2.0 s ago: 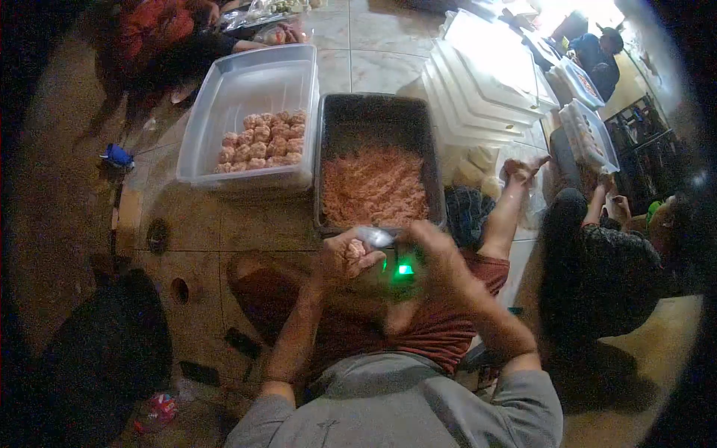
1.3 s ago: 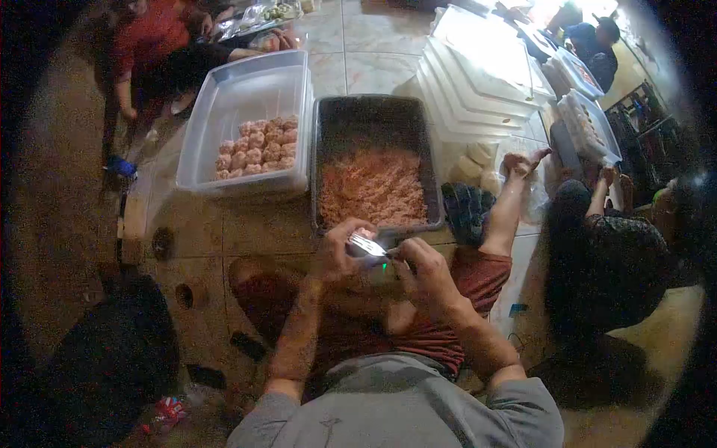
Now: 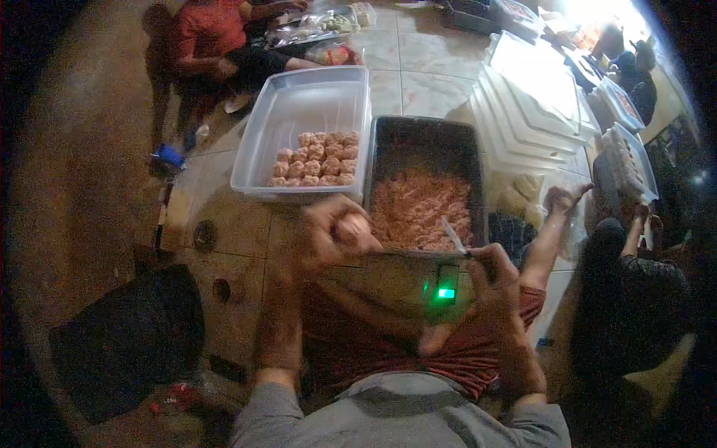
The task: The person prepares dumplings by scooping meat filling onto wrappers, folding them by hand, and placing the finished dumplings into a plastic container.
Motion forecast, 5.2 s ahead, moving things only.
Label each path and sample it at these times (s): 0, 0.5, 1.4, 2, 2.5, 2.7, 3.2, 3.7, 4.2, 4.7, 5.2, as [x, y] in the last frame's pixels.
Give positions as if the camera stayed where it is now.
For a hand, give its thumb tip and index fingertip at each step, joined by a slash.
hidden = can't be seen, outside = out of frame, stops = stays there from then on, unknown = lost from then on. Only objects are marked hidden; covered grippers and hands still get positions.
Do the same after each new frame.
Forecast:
metal fork: [457, 241] [483, 259] [429, 223] [422, 233] [459, 229] [459, 231] [448, 247] [441, 289] [431, 276] [442, 275] [441, 274]
meat dumpling: [351, 228] [292, 137] stops
meat dumpling: hidden hidden hidden hidden [403, 286] [404, 283] [419, 253] [401, 263] [403, 266] [416, 273] [418, 273]
left hand: [373, 240]/[359, 221] [305, 124]/[293, 135] [405, 285]/[402, 274] [407, 277]/[403, 268] [398, 294]/[398, 281] [398, 277]/[402, 272] [392, 224]/[423, 231] [367, 233]/[408, 236] [372, 241]/[412, 243] [390, 238]/[434, 252] [404, 245]/[422, 247]
right hand: [472, 260]/[473, 256] [495, 277]/[495, 272] [439, 224]/[431, 217] [432, 232]/[428, 226] [461, 233]/[460, 229] [465, 235]/[463, 228] [462, 260]/[463, 253] [457, 305]/[459, 291] [444, 300]/[445, 293] [455, 296]/[448, 276] [444, 278]/[446, 265]

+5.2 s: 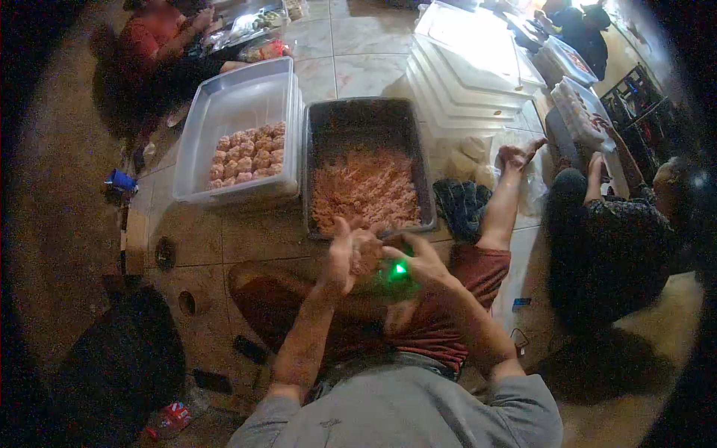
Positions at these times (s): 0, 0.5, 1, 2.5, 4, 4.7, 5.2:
metal fork: [387, 248] [385, 233] [391, 246] hidden [394, 213] [402, 199] [367, 247]
meat dumpling: [363, 251] [351, 250] [347, 243] [354, 252] [336, 232] [344, 243] [351, 240]
left hand: [341, 224]/[364, 224] [342, 244]/[354, 243] [360, 241]/[354, 235] [378, 249]/[363, 222] [366, 240]/[348, 220] [370, 260]/[356, 246] [363, 248]/[358, 238]
right hand: [390, 251]/[391, 238] [387, 247]/[386, 237] [405, 260]/[400, 247] [380, 280]/[374, 263] [410, 221]/[408, 208] [413, 211]/[414, 199] [390, 261]/[390, 254]

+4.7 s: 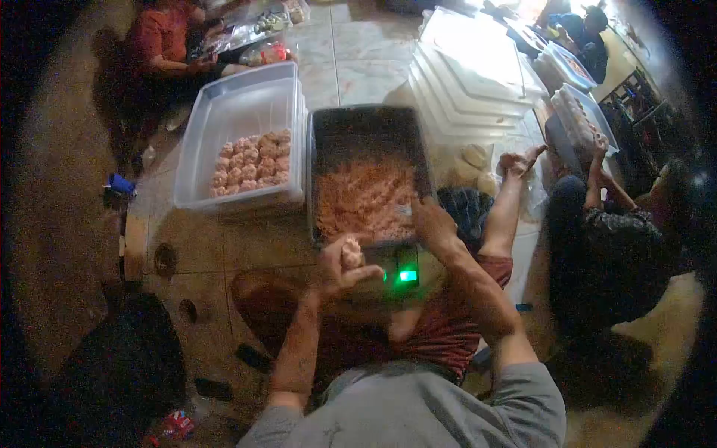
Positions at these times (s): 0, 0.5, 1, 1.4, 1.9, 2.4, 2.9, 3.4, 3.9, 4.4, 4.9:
metal fork: [408, 208] [376, 258] [370, 256] [353, 244] [417, 222] [439, 204] [379, 190] [359, 210] [362, 220] [384, 202] [386, 249]
meat dumpling: [352, 253] [358, 249] [350, 246] [338, 231] [192, 181] [203, 191] stops
meat dumpling: hidden hidden hidden hidden hidden hidden hidden hidden hidden [366, 258] [358, 241]
left hand: [378, 270]/[364, 256] [369, 257]/[364, 247] [368, 254]/[360, 233] [361, 243]/[349, 225] [200, 177]/[192, 171] [215, 176]/[206, 186] [208, 206]/[194, 197] [365, 271]/[361, 265] [367, 276]/[361, 271] [355, 252]/[361, 249] [315, 220]/[362, 209]
right hand: [418, 220]/[419, 208] [399, 271]/[399, 264] [396, 273]/[395, 263] [382, 261]/[383, 254] [435, 237]/[435, 234] [457, 221]/[457, 215] [388, 192]/[384, 183] [371, 210]/[365, 207] [379, 217]/[367, 212] [396, 208]/[392, 202] [402, 272]/[395, 253]

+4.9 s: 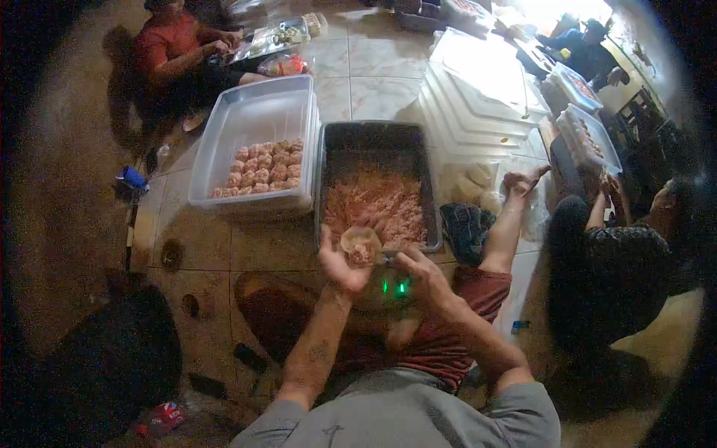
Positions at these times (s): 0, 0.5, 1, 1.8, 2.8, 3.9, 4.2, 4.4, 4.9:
metal fork: [387, 256] [384, 238] [347, 201] [384, 283] [385, 259] [395, 276] [395, 270] [396, 266] [385, 265]
meat dumpling: [361, 246] [352, 286] [350, 295] [362, 260] [365, 256] [346, 259] [360, 261] [342, 259] [357, 266]
left hand: [321, 224]/[366, 217] [329, 260]/[363, 264] [333, 275]/[363, 283] [333, 240]/[367, 237] [377, 254]/[372, 238] [374, 260]/[363, 243] [389, 274]/[374, 251] [373, 266]/[354, 251] [378, 275]/[368, 262]
right hand: [401, 279]/[395, 260] [400, 247]/[396, 240] [359, 203]/[356, 201] [403, 297]/[400, 282] [400, 275]/[393, 260] [405, 296]/[396, 283] [382, 297]/[382, 272] [413, 284]/[411, 273] [402, 284]/[400, 275]

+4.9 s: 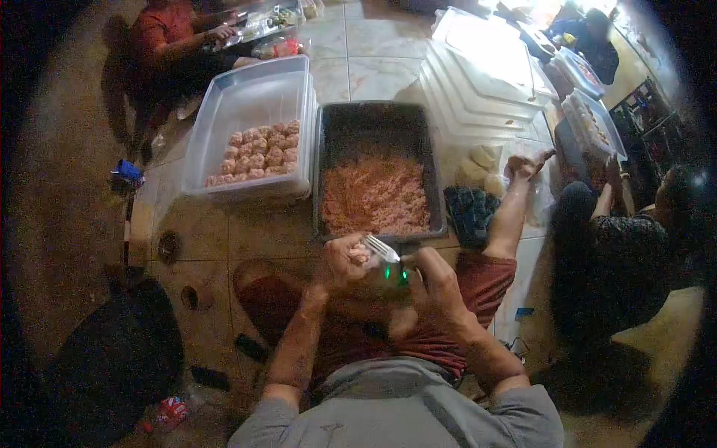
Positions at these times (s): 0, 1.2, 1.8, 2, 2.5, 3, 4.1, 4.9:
metal fork: [388, 253] [388, 252] [385, 250] [375, 245] [427, 220] [446, 209] hidden [423, 204]
meat dumpling: [358, 253] [352, 254] [358, 248] [355, 242] [194, 157] [206, 180] stops
left hand: [381, 262]/[370, 250] [374, 257]/[363, 242] [383, 250]/[371, 241] [374, 247]/[363, 234] [204, 164]/[199, 151] [208, 180]/[205, 175] [367, 268]/[363, 260] [371, 264]/[367, 257]
right hand: [406, 273]/[404, 263] [402, 267]/[404, 260] [404, 266]/[405, 260] [399, 259]/[399, 251] [443, 236]/[443, 234] [460, 221]/[460, 214] [414, 191]/[416, 188] [429, 220]/[431, 212]

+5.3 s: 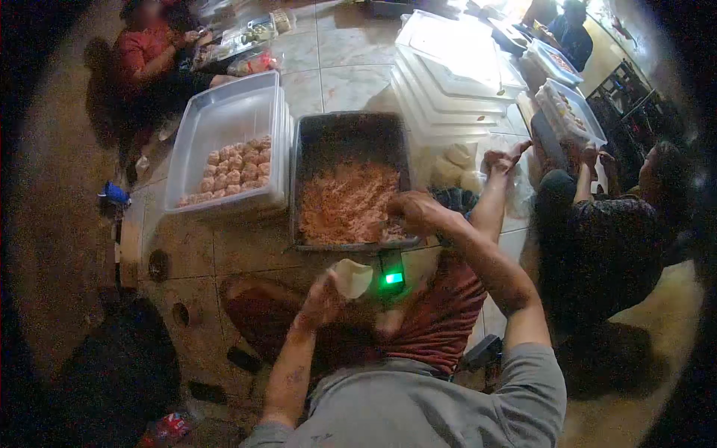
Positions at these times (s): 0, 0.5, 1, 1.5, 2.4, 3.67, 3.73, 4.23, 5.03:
metal fork: [387, 222] [367, 228] [375, 244] [362, 252] [361, 259] [375, 269] [369, 278] [351, 267] [358, 263]
meat dumpling: [352, 279] [358, 225] [339, 242] [345, 254] [345, 261] [316, 263] [324, 262] [338, 261] [313, 270]
left hand: [336, 268]/[348, 261] [299, 208]/[354, 203] [297, 223]/[342, 214] [307, 233]/[349, 229] [346, 244]/[355, 238] [347, 263]/[336, 245] [354, 270]/[336, 244] [364, 273]/[349, 252] [334, 272]/[322, 250]
right hand: [398, 217]/[394, 213] [384, 241]/[378, 227] [393, 263]/[387, 245] [385, 274]/[383, 257] [376, 273]/[370, 262] [379, 291]/[372, 273] [378, 294]/[370, 277] [370, 287]/[364, 272] [380, 280]/[379, 272]

